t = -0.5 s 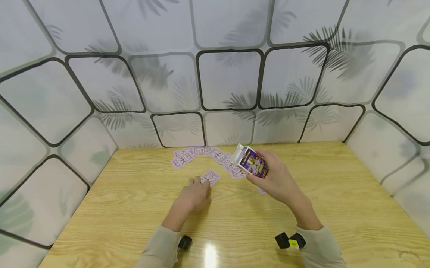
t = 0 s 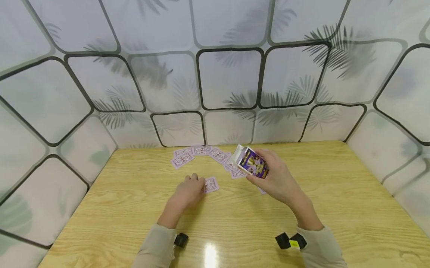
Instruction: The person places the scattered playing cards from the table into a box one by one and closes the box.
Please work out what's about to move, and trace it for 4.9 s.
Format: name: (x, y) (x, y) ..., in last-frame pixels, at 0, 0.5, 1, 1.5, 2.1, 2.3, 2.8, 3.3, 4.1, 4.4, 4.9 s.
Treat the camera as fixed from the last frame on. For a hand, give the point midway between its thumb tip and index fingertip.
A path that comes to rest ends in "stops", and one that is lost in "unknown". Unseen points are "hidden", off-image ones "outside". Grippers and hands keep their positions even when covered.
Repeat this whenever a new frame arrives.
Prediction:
purple playing card box: (253, 164) (251, 165) (250, 166) (250, 166) (249, 166) (249, 166) (248, 166) (249, 167) (245, 169) stops
pink-backed playing card: (208, 185) (207, 188) (207, 190) (207, 191) (211, 188) (213, 185) (211, 170) (209, 156) (214, 155) (216, 159) (216, 161)
left hand: (203, 191) (202, 190) (201, 191) (202, 189) (206, 183) (208, 177) (203, 167) (200, 159) (202, 156) stops
right hand: (251, 164) (247, 165) (247, 166) (247, 166) (246, 167) (245, 167) (246, 167) (246, 167) (242, 170) stops

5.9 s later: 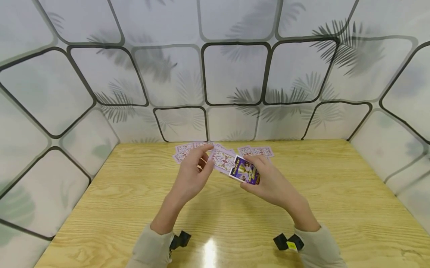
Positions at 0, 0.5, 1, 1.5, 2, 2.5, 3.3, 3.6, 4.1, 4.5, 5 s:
purple playing card box: (245, 170) (245, 170) (247, 169) (248, 166) (254, 157) (261, 155) (262, 162) (262, 164) (260, 165) (261, 165) (264, 165)
pink-backed playing card: (224, 162) (230, 162) (234, 163) (235, 159) hidden hidden hidden hidden hidden hidden hidden
pink-backed playing card: (243, 170) (243, 170) (243, 170) (243, 170) (243, 170) (243, 170) (243, 170) (243, 170) (243, 170) (244, 170) (236, 177)
pink-backed playing card: hidden hidden hidden hidden (236, 162) (236, 162) (236, 162) (236, 162) (236, 162) (235, 163) (228, 168)
left hand: (213, 154) (219, 158) (223, 165) (225, 165) (225, 165) (228, 172) (239, 184) (233, 183) (232, 171) (233, 175) (224, 184)
right hand: (242, 171) (242, 170) (243, 169) (245, 166) (250, 159) (258, 157) (259, 159) (257, 162) (257, 162) (259, 163) (261, 163)

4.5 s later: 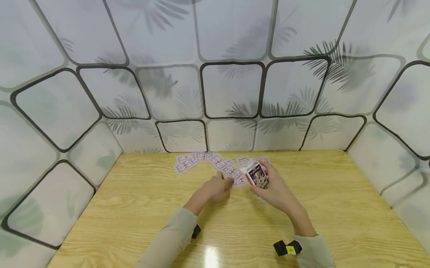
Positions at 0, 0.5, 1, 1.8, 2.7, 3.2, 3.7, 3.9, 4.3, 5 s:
purple playing card box: (257, 176) (260, 176) (257, 177) (254, 183) (244, 187) stops
pink-backed playing card: (241, 180) (233, 187) (216, 196) (213, 201) (219, 175) (220, 177) (222, 179) (223, 179) (225, 181) (229, 184)
pink-backed playing card: (233, 173) (227, 178) (221, 178) stops
left hand: (231, 185) (223, 193) (205, 197) (206, 197) (211, 174) (213, 169) (215, 170) (216, 169) (217, 169) (222, 177)
right hand: (255, 173) (258, 174) (255, 177) (251, 183) (241, 186) stops

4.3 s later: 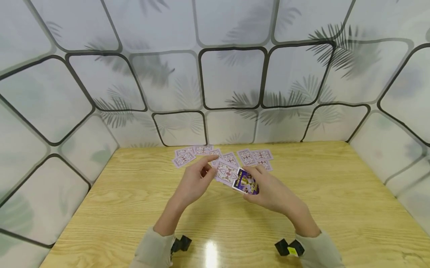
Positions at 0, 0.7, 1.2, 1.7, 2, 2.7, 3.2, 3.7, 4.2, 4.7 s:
left hand: (218, 162) (224, 170) (229, 173) (232, 177) (232, 178) (235, 183) (236, 182) (223, 177) (189, 172) (187, 176)

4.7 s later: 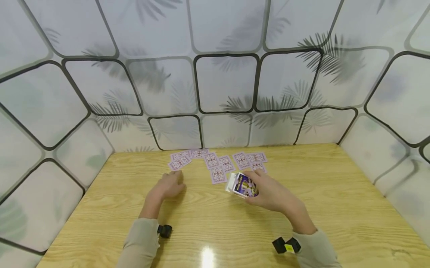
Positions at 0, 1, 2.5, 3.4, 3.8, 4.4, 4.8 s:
pink-backed playing card: (179, 162) (183, 182) (197, 187) (213, 176) (217, 181) stops
left hand: (183, 179) (177, 188) (190, 186) (205, 174) (209, 175) (209, 175) (206, 172)

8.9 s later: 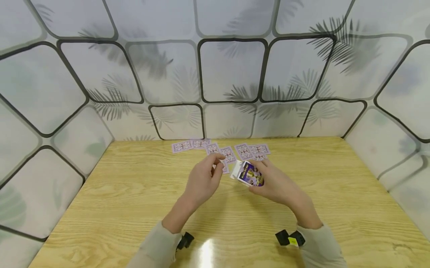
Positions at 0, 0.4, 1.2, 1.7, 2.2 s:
purple playing card box: (251, 174) (252, 172) (239, 169) (239, 177) (240, 180)
pink-backed playing card: (221, 165) (221, 165) (207, 173) (208, 178) (205, 181)
left hand: (223, 161) (218, 170) (211, 183) (204, 184) (202, 183)
right hand: (249, 175) (251, 173) (238, 169) (238, 177) (238, 180)

